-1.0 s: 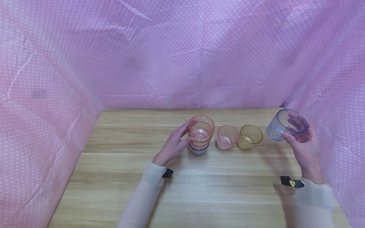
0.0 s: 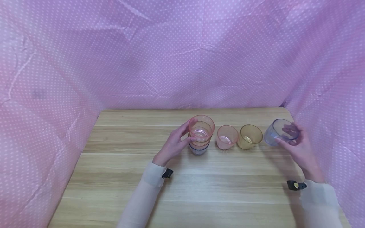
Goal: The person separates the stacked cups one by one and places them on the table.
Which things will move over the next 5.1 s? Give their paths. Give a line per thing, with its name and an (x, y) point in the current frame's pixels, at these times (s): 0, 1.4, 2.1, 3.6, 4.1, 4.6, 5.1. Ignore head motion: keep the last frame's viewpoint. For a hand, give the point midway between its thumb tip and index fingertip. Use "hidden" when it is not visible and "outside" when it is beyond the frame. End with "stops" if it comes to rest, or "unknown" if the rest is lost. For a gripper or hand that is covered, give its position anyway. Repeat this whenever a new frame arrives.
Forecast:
blue translucent cup: (281, 132) (273, 138) stops
right hand: (285, 132) (277, 138) (291, 132) (216, 129) (206, 129) stops

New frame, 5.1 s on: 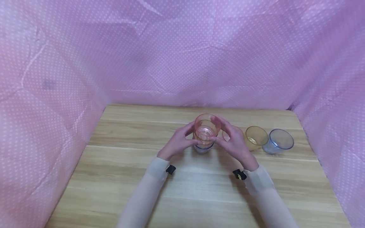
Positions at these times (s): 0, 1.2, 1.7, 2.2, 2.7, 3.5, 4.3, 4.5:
pink translucent cup: (206, 127) (207, 127) (207, 125) (207, 125) (207, 124) (209, 124) (211, 122) (212, 121)

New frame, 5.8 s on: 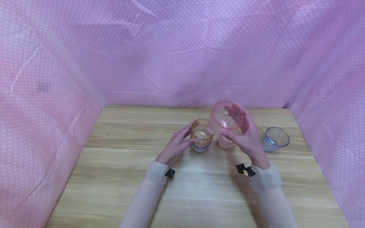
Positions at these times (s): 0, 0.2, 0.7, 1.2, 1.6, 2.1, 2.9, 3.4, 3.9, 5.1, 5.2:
pink translucent cup: (226, 118) (230, 119) (242, 121) (254, 123) (263, 125) (277, 126) (295, 128) (302, 126) (307, 127) (312, 131) (312, 132)
right hand: (225, 119) (230, 120) (243, 122) (256, 125) (266, 127) (280, 128) (300, 130) (307, 129) (312, 129) (321, 133) (321, 134)

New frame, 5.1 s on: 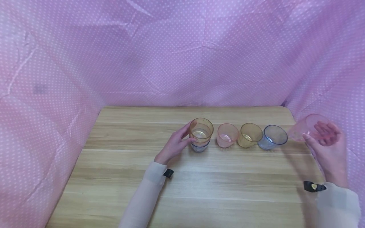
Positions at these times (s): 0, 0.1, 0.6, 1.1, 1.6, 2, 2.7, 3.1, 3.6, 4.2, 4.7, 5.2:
pink translucent cup: (310, 129) (310, 130) (308, 133) (305, 136) (301, 137) (298, 138) stops
right hand: (318, 131) (318, 131) (312, 135) (305, 139) (302, 140) (300, 141) (300, 141) (302, 140) (314, 137) (303, 131) (267, 132) (223, 136)

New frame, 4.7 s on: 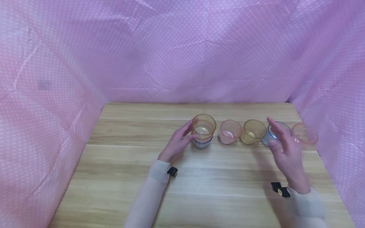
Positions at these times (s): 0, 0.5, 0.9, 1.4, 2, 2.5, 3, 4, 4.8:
right hand: (271, 129) (226, 133) (213, 129) (208, 127) (208, 127) (205, 127) stops

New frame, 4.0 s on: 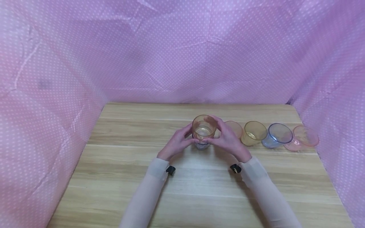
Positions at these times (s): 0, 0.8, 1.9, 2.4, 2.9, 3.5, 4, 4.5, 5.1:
amber translucent cup: (204, 128) (205, 127) (208, 124) (211, 124) (222, 125) (240, 129) (257, 132) (269, 135) (290, 138)
right hand: (204, 129) (205, 128) (208, 125) (212, 125) (223, 127) (241, 131) (256, 133) (271, 138) (293, 141)

